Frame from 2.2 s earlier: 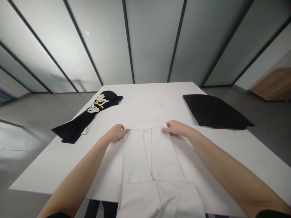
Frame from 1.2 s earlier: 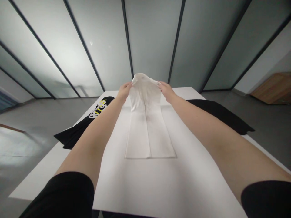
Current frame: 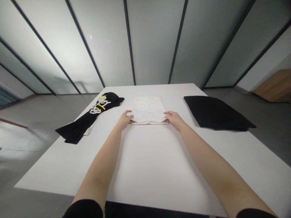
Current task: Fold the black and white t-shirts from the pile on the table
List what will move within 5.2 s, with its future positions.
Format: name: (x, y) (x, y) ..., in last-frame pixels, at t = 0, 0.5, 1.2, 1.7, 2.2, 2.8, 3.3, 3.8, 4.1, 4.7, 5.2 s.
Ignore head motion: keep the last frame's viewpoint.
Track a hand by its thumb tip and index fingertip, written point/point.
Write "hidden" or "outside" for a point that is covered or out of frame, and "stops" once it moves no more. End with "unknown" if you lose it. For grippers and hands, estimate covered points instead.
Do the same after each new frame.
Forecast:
white t-shirt: (149, 111) (149, 111) (149, 112) (149, 113) (149, 115) (150, 123) (149, 123) (150, 126) (151, 141) (155, 162) (154, 153)
left hand: (134, 116)/(132, 112) (132, 117)/(130, 111) (129, 117)/(129, 118) (132, 120)/(132, 123) (143, 118)/(140, 111) (148, 121)/(147, 117) (136, 117)/(131, 113) unknown
right hand: (163, 117)/(163, 114) (164, 116)/(164, 116) (166, 116)/(167, 115) (165, 120)/(166, 120) (155, 120)/(156, 112) (151, 122)/(150, 117) (158, 119)/(161, 114) (166, 123)/(166, 122) (166, 122)/(169, 123) (152, 133)/(149, 131) (151, 124)/(151, 118)

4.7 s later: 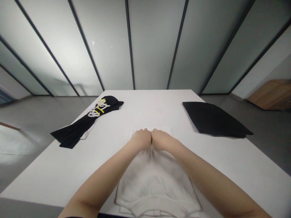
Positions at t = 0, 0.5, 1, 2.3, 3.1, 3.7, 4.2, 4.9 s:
white t-shirt: (154, 170) (153, 159) (153, 159) (154, 159) (153, 156) (150, 146) (148, 146) (151, 158)
left hand: (149, 138)/(149, 134) (147, 128)/(146, 122) (133, 123)/(133, 121) (138, 120)/(135, 125) (138, 121)/(135, 124) (136, 123)/(130, 116) (135, 123)/(131, 114) (145, 129)/(143, 122)
right hand: (151, 139)/(148, 136) (150, 129)/(150, 123) (163, 125)/(163, 122) (168, 123)/(169, 126) (165, 124)/(167, 124) (162, 124)/(161, 116) (155, 131)/(153, 127) (153, 131)/(153, 124)

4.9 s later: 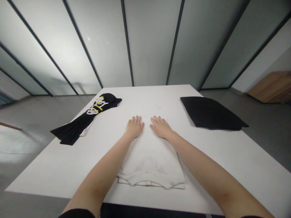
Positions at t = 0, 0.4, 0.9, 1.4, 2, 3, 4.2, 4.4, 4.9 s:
white t-shirt: (149, 151) (150, 150) (149, 157) (150, 164) (148, 163) (137, 141) (145, 135) stops
left hand: (143, 124)/(140, 118) (135, 122)/(133, 114) (142, 132)/(147, 128) (149, 124)/(145, 129) (144, 122)/(141, 126) (137, 123)/(138, 117) (130, 111)/(132, 108) (129, 112)/(132, 108) (131, 118)/(131, 114)
right hand: (151, 126)/(150, 119) (162, 120)/(162, 118) (158, 120)/(160, 116) (150, 122)/(151, 121) (149, 127)/(148, 121) (137, 142)/(140, 129) (146, 108)/(144, 107) (144, 108)/(140, 106) (143, 117)/(145, 113)

